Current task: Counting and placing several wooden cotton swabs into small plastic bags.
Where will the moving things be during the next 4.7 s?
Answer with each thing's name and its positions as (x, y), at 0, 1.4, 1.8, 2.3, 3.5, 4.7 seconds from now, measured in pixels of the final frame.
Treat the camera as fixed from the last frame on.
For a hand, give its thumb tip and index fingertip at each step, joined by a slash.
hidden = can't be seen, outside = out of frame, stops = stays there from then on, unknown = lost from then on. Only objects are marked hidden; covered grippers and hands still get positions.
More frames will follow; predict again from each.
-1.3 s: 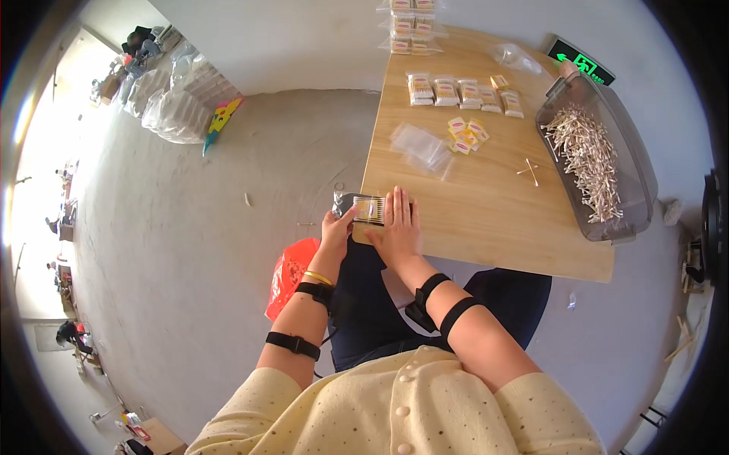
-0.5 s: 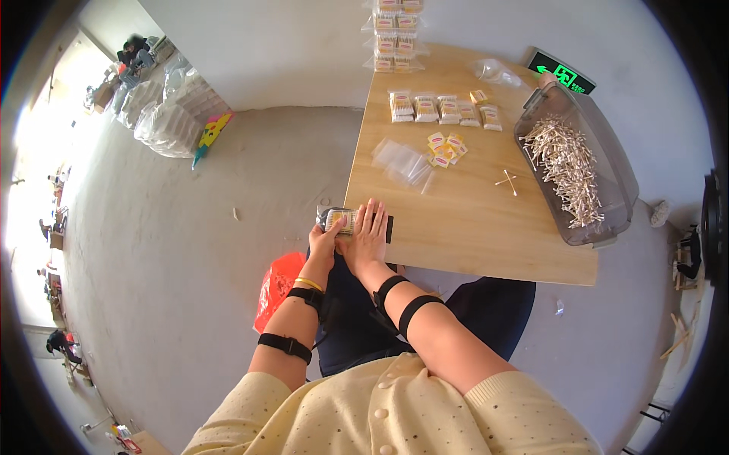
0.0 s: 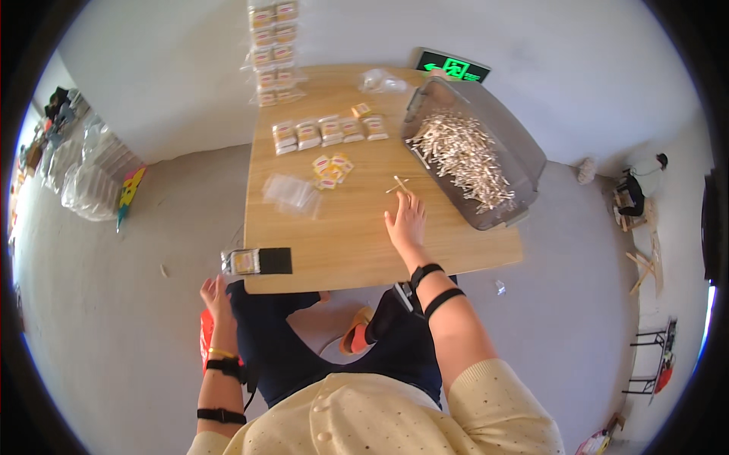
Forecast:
left hand: (217, 277)/(210, 277) (363, 259)/(358, 227) (364, 257)/(359, 222) (363, 259)/(362, 227) stops
right hand: (384, 214)/(395, 192) (389, 176)/(391, 175) (377, 208)/(377, 200) (408, 164)/(410, 162) (416, 175)/(417, 176) (386, 199)/(394, 191)

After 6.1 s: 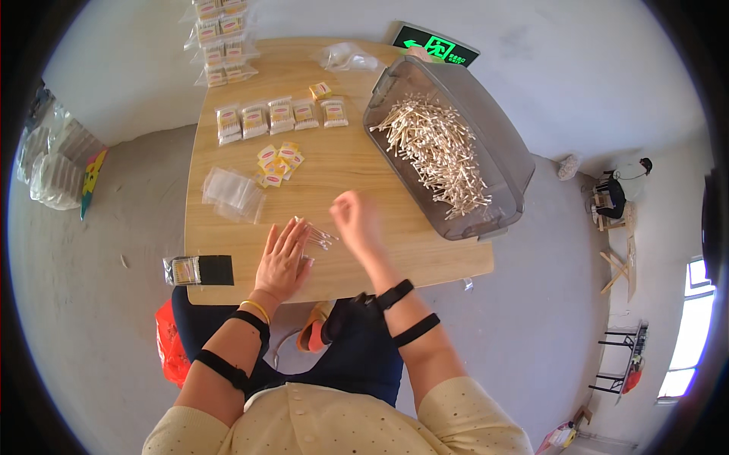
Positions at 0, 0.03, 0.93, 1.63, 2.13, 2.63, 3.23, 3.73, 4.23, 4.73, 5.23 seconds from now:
bunch of wooden cotton swabs: (319, 237) (319, 237) (306, 234) (310, 234) (311, 237) (296, 246) (315, 253) (313, 247) (304, 248) (295, 246) (305, 248)
left hand: (307, 261)/(306, 227) (307, 261)/(305, 227) (305, 259)/(296, 239) (300, 242)/(295, 238) (292, 235)/(296, 230) (276, 265)/(273, 237) (316, 275)/(307, 232) (317, 260)/(309, 220) (298, 262)/(284, 219) (302, 263)/(278, 225) (311, 266)/(300, 226)
right hand: (338, 207)/(344, 202) (347, 200)/(353, 193) (318, 223)/(320, 219) (329, 224)/(322, 216) (331, 225)/(323, 218) (312, 243)/(298, 230) (329, 258)/(341, 231) (325, 258)/(338, 231) (319, 261)/(336, 230) (297, 261)/(315, 224) (309, 268)/(333, 232)

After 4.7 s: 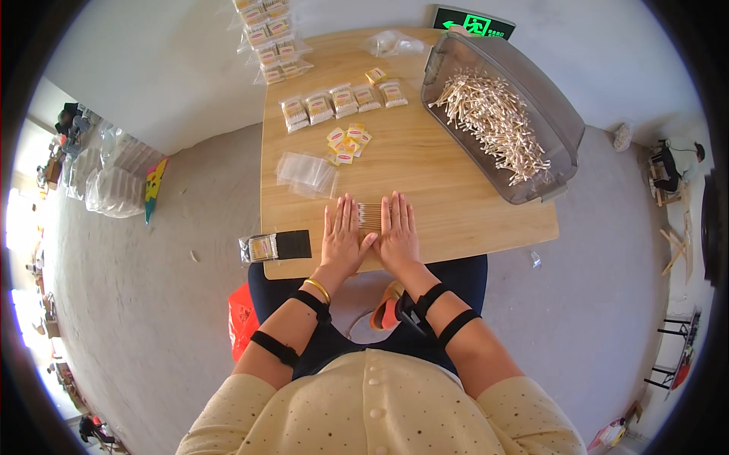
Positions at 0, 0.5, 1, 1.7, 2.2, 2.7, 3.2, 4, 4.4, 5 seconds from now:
left hand: (377, 235)/(352, 201) (386, 236)/(374, 199) (373, 234)/(350, 196) (360, 246)/(348, 215) (357, 253)/(353, 224) (360, 250)/(352, 222) (362, 248)/(352, 219) (365, 236)/(354, 210) (363, 234)/(352, 207) (369, 228)/(359, 204)
right hand: (372, 235)/(388, 198) (384, 239)/(405, 203) (371, 235)/(391, 198) (361, 234)/(380, 197) stops

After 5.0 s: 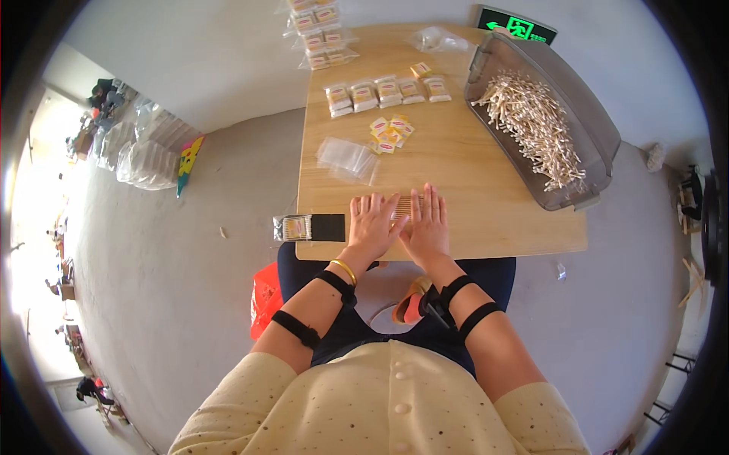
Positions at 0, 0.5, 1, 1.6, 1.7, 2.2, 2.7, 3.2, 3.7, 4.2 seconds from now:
bunch of wooden cotton swabs: (407, 208) (357, 224) (331, 224) (320, 225) (324, 225) (311, 226) hidden hidden hidden hidden
bunch of wooden cotton swabs: hidden hidden hidden hidden hidden hidden hidden hidden (546, 120) (442, 176)
left hand: (404, 218)/(396, 194) (274, 220)/(258, 219) (289, 207)/(296, 226) (287, 207)/(298, 221) (285, 206)/(295, 222) (289, 209)/(290, 225) (258, 212)/(262, 213) (399, 227)/(400, 200) (394, 230)/(396, 204) (399, 226)/(398, 201)
right hand: (399, 227)/(415, 190) (353, 241)/(364, 204) (334, 238)/(337, 204) (314, 242)/(328, 205) (329, 241)/(343, 202) (302, 248)/(319, 208) (386, 230)/(389, 209) (542, 133)/(553, 126) (543, 119)/(548, 114) (454, 185)/(457, 177)

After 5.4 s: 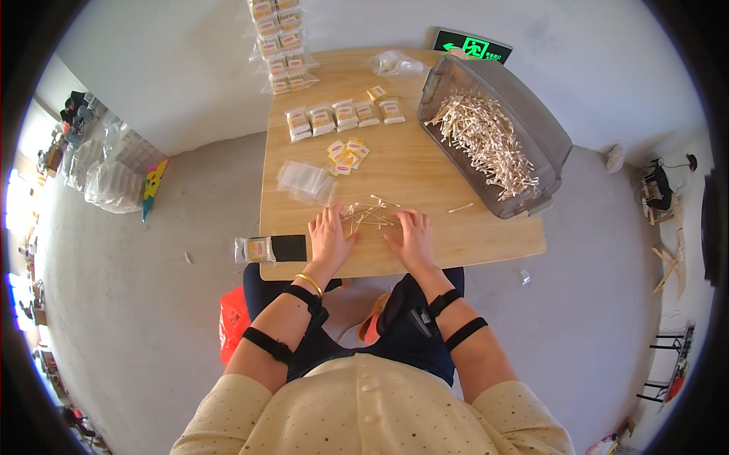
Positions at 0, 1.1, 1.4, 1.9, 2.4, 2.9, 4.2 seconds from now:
bunch of wooden cotton swabs: (371, 214) (367, 214) (380, 214) (379, 220) (370, 246) stops
left hand: (355, 235)/(342, 208) (333, 234)/(330, 231) (336, 252)/(339, 248) (356, 253)/(358, 247) (355, 255)/(353, 242) (356, 256)/(354, 245) (363, 254)/(366, 226)
right hand: (388, 236)/(394, 215) (387, 218)/(387, 215) (395, 206)/(397, 206) (389, 220)/(389, 219) (385, 218)/(392, 212) (390, 219)/(393, 218) (413, 214)/(411, 211)

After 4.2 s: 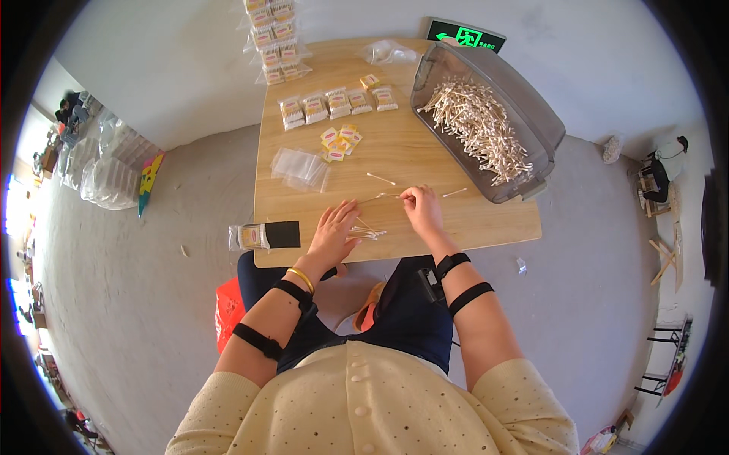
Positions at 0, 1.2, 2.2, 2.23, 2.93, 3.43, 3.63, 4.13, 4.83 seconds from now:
left hand: (357, 241)/(359, 212) (356, 241)/(358, 213) (355, 243)/(357, 209) (355, 243)/(357, 209) (327, 232)/(324, 225) (343, 209)/(342, 207) (359, 218)/(357, 198) (374, 248)/(365, 209) (380, 251)/(368, 208)
right hand: (407, 200)/(404, 197) (411, 206)/(407, 204) (380, 210)/(380, 208) (380, 210)/(380, 208) (367, 208)/(367, 206) (400, 217)/(396, 214) (401, 225)/(398, 218) (390, 218)/(387, 216) (393, 217)/(390, 213)

